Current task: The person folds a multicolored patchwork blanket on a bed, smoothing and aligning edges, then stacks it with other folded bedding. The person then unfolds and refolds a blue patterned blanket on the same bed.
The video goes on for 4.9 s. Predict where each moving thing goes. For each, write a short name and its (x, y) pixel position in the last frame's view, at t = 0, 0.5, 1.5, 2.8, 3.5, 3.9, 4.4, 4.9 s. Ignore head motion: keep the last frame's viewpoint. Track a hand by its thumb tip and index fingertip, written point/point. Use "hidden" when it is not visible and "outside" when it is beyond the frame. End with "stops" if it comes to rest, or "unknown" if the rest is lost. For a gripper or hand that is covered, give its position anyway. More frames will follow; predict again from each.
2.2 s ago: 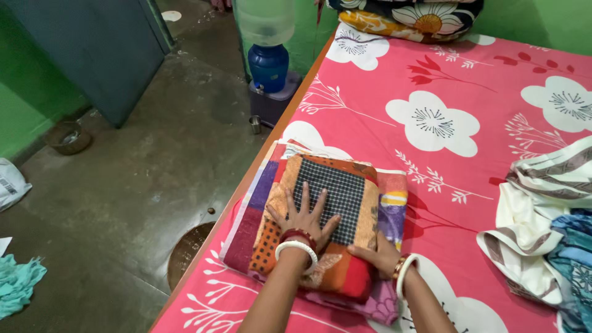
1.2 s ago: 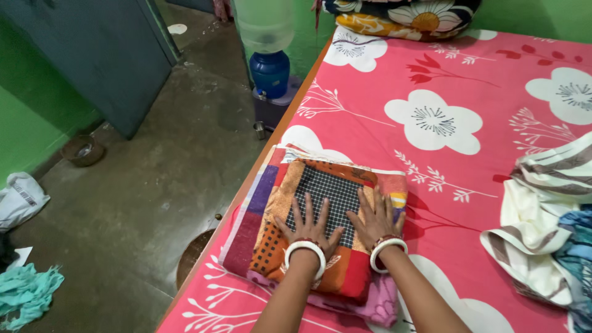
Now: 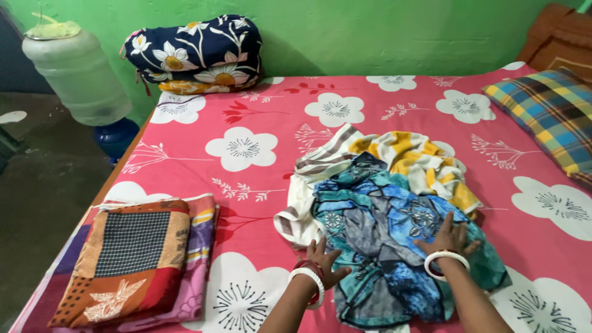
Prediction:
blue patterned blanket: (400, 242) (383, 235) (372, 248) (376, 277) (382, 278) (396, 255) (423, 204) (424, 137)
left hand: (351, 272)/(339, 251) (348, 241)/(340, 218) (352, 275)/(357, 274) (394, 236)/(393, 237) (434, 264)/(413, 249) (466, 223)/(447, 196) (485, 158)/(477, 136) (240, 121)/(241, 87)
right hand: (417, 244)/(451, 214) (372, 246)/(363, 235) (408, 230)/(412, 207) (430, 307)/(408, 285) (469, 266)/(453, 226) (466, 198)/(465, 188) outside/(583, 68) outside

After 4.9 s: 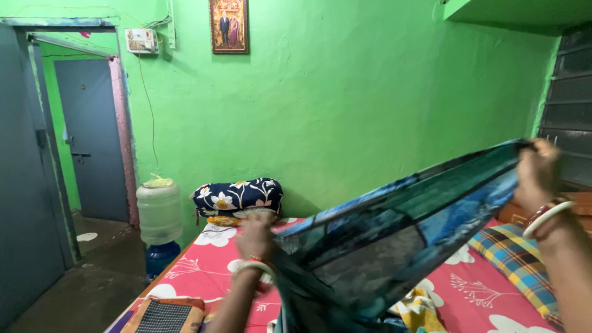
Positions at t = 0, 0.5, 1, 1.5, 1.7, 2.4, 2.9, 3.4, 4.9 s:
blue patterned blanket: (379, 254) (370, 279) (386, 258) (398, 272) (393, 275) (385, 273) (352, 253) (334, 255) (364, 254)
left hand: (265, 233)/(268, 216) (313, 183)/(317, 186) (340, 199)/(342, 194) (269, 238)/(268, 242) (316, 204)/(307, 207) (395, 218)/(392, 184) (299, 150)/(302, 153) (236, 153)/(236, 156) (321, 160)/(318, 165)
right hand: (524, 150)/(515, 144) (424, 177)/(415, 168) (405, 180)/(387, 172) (513, 164)/(502, 158) (458, 175)/(448, 168) (383, 191)/(380, 182) (403, 209)/(398, 208) (390, 168)/(396, 174) (434, 213)/(430, 207)

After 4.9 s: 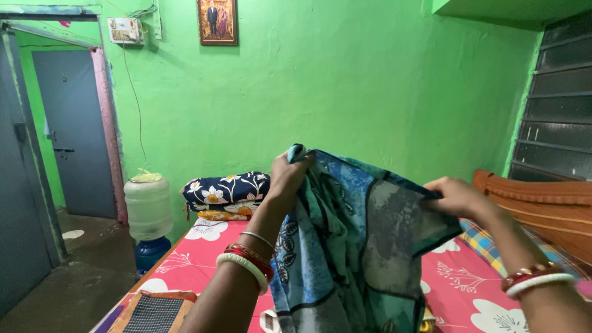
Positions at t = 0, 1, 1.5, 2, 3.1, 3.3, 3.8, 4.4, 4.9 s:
blue patterned blanket: (356, 245) (383, 296) (364, 308) (368, 321) (361, 330) outside (349, 319) (346, 297) (345, 287)
left hand: (314, 154)/(311, 159) (324, 242)/(315, 232) (370, 230)/(368, 220) (377, 240)/(375, 224) (369, 227)/(372, 228) (377, 259)/(366, 232) (330, 197)/(334, 203) (338, 186)/(336, 187) (332, 170)/(331, 174)
right hand: (422, 205)/(418, 199) (434, 225)/(427, 222) (397, 246)/(381, 238) (381, 259)/(373, 250) (372, 239)/(373, 236) (372, 238)/(377, 240) (362, 264)/(349, 253) (349, 251)/(328, 234) (332, 243)/(329, 231)

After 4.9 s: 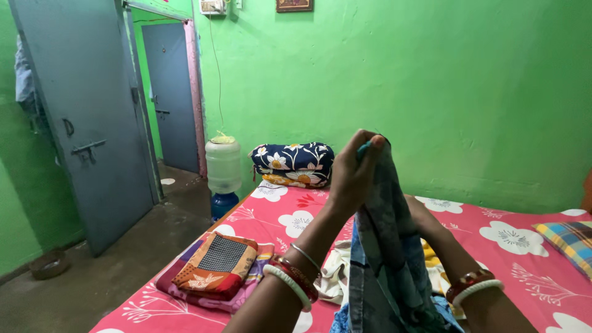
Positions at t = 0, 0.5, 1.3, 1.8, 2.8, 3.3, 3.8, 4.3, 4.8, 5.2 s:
blue patterned blanket: (387, 254) (372, 251) (363, 251) (351, 277) (345, 265) (356, 276) (355, 281) (352, 286) (344, 258) (365, 230)
left hand: (380, 139)/(380, 143) (305, 132)/(314, 141) (298, 142)/(302, 149) (338, 168)/(339, 167) (303, 144)/(304, 147) (277, 144)/(280, 147) (302, 161)/(304, 167) (288, 167)/(291, 174) (258, 158)/(262, 164) (236, 140)/(234, 145)
right hand: (383, 214)/(382, 202) (425, 209)/(423, 206) (426, 204)/(415, 211) (351, 218)/(351, 212) (378, 240)/(371, 232) (408, 292)/(407, 289) (388, 316)/(382, 309) (389, 282)/(384, 270) (422, 232)/(422, 232) (518, 165)/(515, 183)

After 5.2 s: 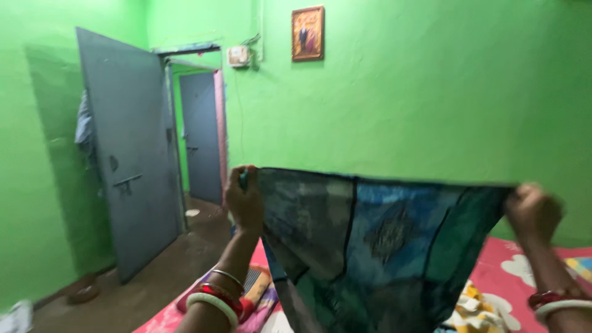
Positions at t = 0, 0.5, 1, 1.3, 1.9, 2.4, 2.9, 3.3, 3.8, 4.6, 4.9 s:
blue patterned blanket: (370, 250) (385, 238) (447, 267) (456, 266) (434, 261) (429, 259) (432, 265) (432, 270) (438, 280) (429, 289) (423, 268)
left hand: (253, 166)/(251, 170) (240, 157)/(240, 165) (446, 201)/(446, 153) (435, 176)/(441, 164) (402, 187)/(414, 170) (337, 160)/(342, 152) (296, 174)/(300, 167) (295, 176)/(301, 169) (301, 184)/(302, 175) (311, 230)/(311, 226) (312, 231)/(313, 220)
right hand: (519, 189)/(518, 207) (536, 161)/(533, 158) (437, 181)/(445, 174) (457, 193)/(454, 168) (471, 193)/(484, 173) outside outside outside outside outside outside

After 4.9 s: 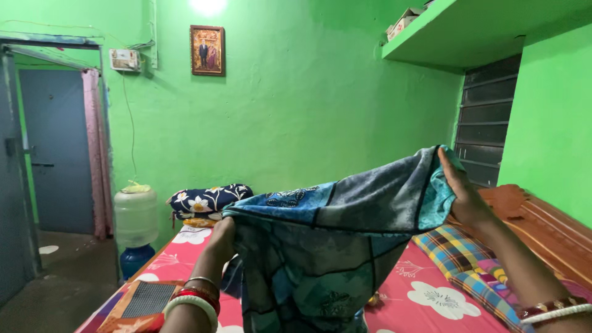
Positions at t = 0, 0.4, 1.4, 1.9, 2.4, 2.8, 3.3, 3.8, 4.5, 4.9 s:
blue patterned blanket: (333, 245) (329, 240) (243, 270) (189, 280) (207, 254) (215, 295) (198, 300) (213, 258) (221, 271) (217, 300)
left hand: (241, 234)/(240, 224) (237, 209)/(227, 180) (25, 132)/outside (98, 166)/(103, 123) outside (14, 265)/(14, 258) (131, 213)/(130, 206) (172, 235)/(170, 210) (79, 229)/(78, 227) (108, 252)/(108, 253)
right hand: (442, 192)/(442, 151) (443, 207)/(446, 155) (341, 185)/(367, 120) (235, 176)/(243, 116) (287, 161)/(281, 153) (294, 192)/(284, 176) (236, 224)/(236, 173) (239, 205)/(238, 206) (302, 198)/(299, 193) (282, 221)/(284, 214)

